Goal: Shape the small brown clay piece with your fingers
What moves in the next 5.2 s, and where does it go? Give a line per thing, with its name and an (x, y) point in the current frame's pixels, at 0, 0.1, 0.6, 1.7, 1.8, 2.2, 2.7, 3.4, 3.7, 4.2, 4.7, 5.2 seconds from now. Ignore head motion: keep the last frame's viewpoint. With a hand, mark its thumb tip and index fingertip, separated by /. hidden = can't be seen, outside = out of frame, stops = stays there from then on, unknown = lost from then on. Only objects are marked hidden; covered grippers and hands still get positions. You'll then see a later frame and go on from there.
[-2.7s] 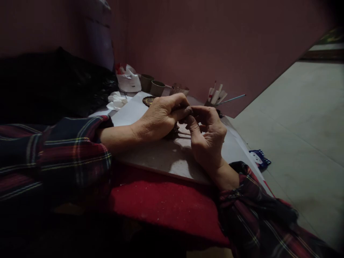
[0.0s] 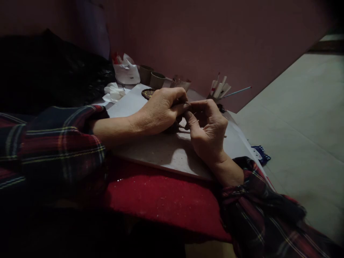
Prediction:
left hand: (189, 106)/(186, 110) (188, 106)/(186, 110) (190, 107)/(185, 111) (186, 108)/(185, 111) (186, 108)/(185, 111) (186, 108)/(186, 111) (188, 107)/(186, 110) (194, 98)/(186, 110) (196, 103)/(190, 110) (193, 105)/(191, 110) (195, 104)/(189, 110) (195, 111)/(188, 112)

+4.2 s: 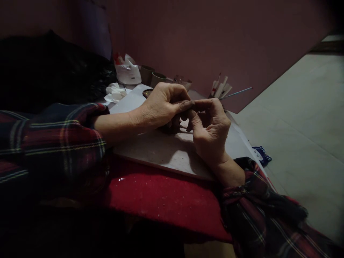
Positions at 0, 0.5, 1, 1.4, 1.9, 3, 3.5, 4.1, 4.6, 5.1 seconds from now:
left hand: (193, 103)/(191, 108) (195, 102)/(189, 108) (196, 109)/(188, 110) (193, 109)/(189, 111) (194, 109)/(187, 111) (190, 111)/(185, 113) (192, 112)/(186, 114) (192, 111)/(186, 113) (191, 107)/(189, 110) (192, 106)/(190, 106)
right hand: (191, 111)/(190, 108) (190, 111)/(190, 108) (186, 112)/(189, 111) stops

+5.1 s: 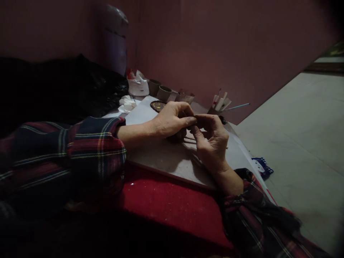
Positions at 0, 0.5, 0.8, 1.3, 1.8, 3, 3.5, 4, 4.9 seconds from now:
left hand: (196, 120)/(195, 120) (197, 118)/(196, 119) (194, 117)/(195, 118) (197, 115)/(196, 117) (194, 117)/(194, 113) (200, 116)/(195, 121) (201, 129)/(198, 125) (195, 116)/(194, 120) (206, 107)/(197, 116)
right hand: (191, 126)/(194, 118) (191, 125)/(196, 118) (190, 125)/(195, 118) (192, 126)/(195, 117) (190, 127)/(192, 116) (192, 125)/(194, 122) (202, 119)/(198, 123) (198, 122)/(195, 119) (196, 119)/(196, 118)

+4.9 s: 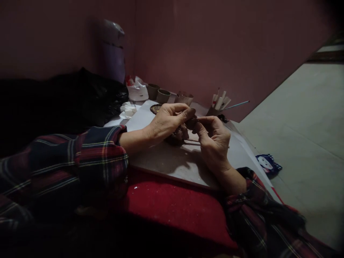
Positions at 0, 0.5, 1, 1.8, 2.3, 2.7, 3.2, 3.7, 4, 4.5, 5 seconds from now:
small brown clay piece: (191, 123) (193, 118) (187, 121) (186, 119) (188, 122) (188, 119) (186, 118) (189, 120) (185, 119) (185, 115) (186, 123)
left hand: (203, 111)/(195, 119) (197, 111)/(197, 110) (188, 114)/(189, 114) (190, 113)/(187, 118) (195, 119)/(190, 118) (191, 118)/(192, 113) (188, 115)/(191, 115) (190, 115)/(190, 117) (185, 115)/(186, 119) (185, 119)/(190, 115) (174, 109)/(178, 105)
right hand: (195, 122)/(195, 121) (191, 114)/(192, 115) (189, 120)/(185, 117) (182, 121)/(186, 119) (186, 121)/(187, 121) (188, 123)/(190, 113) (184, 121)/(189, 114) (191, 117)/(191, 116) (189, 118)/(189, 118) (188, 118)/(189, 115) (192, 119)/(190, 122)

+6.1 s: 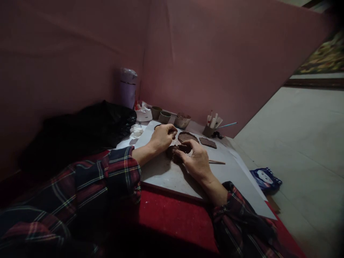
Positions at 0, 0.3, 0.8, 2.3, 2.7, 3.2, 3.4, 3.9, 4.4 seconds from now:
small brown clay piece: (182, 149) (182, 149) (184, 147) (187, 141) stops
left hand: (176, 133)/(179, 134) (175, 134)/(179, 134) (176, 134)/(179, 136) (189, 139)/(187, 138) (190, 138)/(186, 137) (190, 134)/(185, 139) (187, 134)/(185, 138) (191, 135)/(187, 139) (188, 138)/(183, 137)
right hand: (177, 150)/(180, 146) (179, 148)/(179, 147) (183, 142)/(185, 141) (190, 136)/(188, 138) (187, 139)/(187, 137) (194, 136)/(188, 135) (192, 136)/(188, 137) (189, 137)/(189, 139) (187, 139)/(187, 139)

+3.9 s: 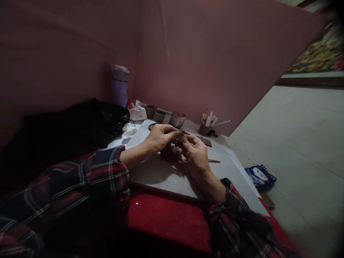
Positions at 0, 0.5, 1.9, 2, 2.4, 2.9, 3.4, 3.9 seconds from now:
left hand: (184, 133)/(181, 137) (182, 136)/(177, 136) (177, 134)/(179, 136) (177, 134)/(179, 137) (186, 138)/(185, 140) (185, 136)/(183, 136) (185, 140)/(183, 136) (187, 140)/(188, 131)

